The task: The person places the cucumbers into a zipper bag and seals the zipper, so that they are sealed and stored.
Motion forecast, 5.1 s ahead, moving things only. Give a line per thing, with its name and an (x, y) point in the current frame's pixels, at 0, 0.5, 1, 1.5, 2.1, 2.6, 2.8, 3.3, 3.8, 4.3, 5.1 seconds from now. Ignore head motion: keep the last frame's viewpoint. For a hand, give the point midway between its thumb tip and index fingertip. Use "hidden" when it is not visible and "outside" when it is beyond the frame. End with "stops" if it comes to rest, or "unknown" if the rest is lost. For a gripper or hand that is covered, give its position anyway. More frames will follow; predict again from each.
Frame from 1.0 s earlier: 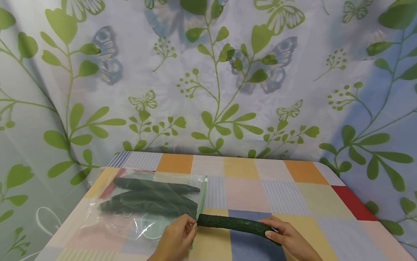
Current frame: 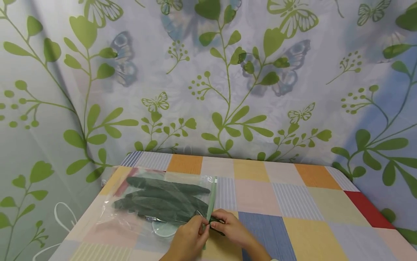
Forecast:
long dark green cucumber: (180, 217) (177, 218) (179, 217) (180, 217) (168, 217) (165, 216) (165, 216) (164, 218) (169, 223) stops
right hand: (211, 223) (207, 227) (220, 231) (225, 235) (212, 230) (210, 230) (210, 230) (213, 231) (216, 227) (221, 211) (220, 186)

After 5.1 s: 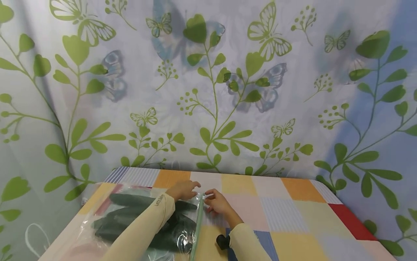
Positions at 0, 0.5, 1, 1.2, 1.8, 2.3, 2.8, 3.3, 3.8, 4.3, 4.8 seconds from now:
left hand: (201, 192) (204, 194) (202, 189) (202, 187) (202, 186) (202, 185) (203, 185) (202, 184) (201, 182) (199, 180) (201, 184)
right hand: (207, 199) (205, 199) (203, 205) (202, 211) (200, 224) (199, 232) (198, 241) (197, 244) (196, 251) outside outside

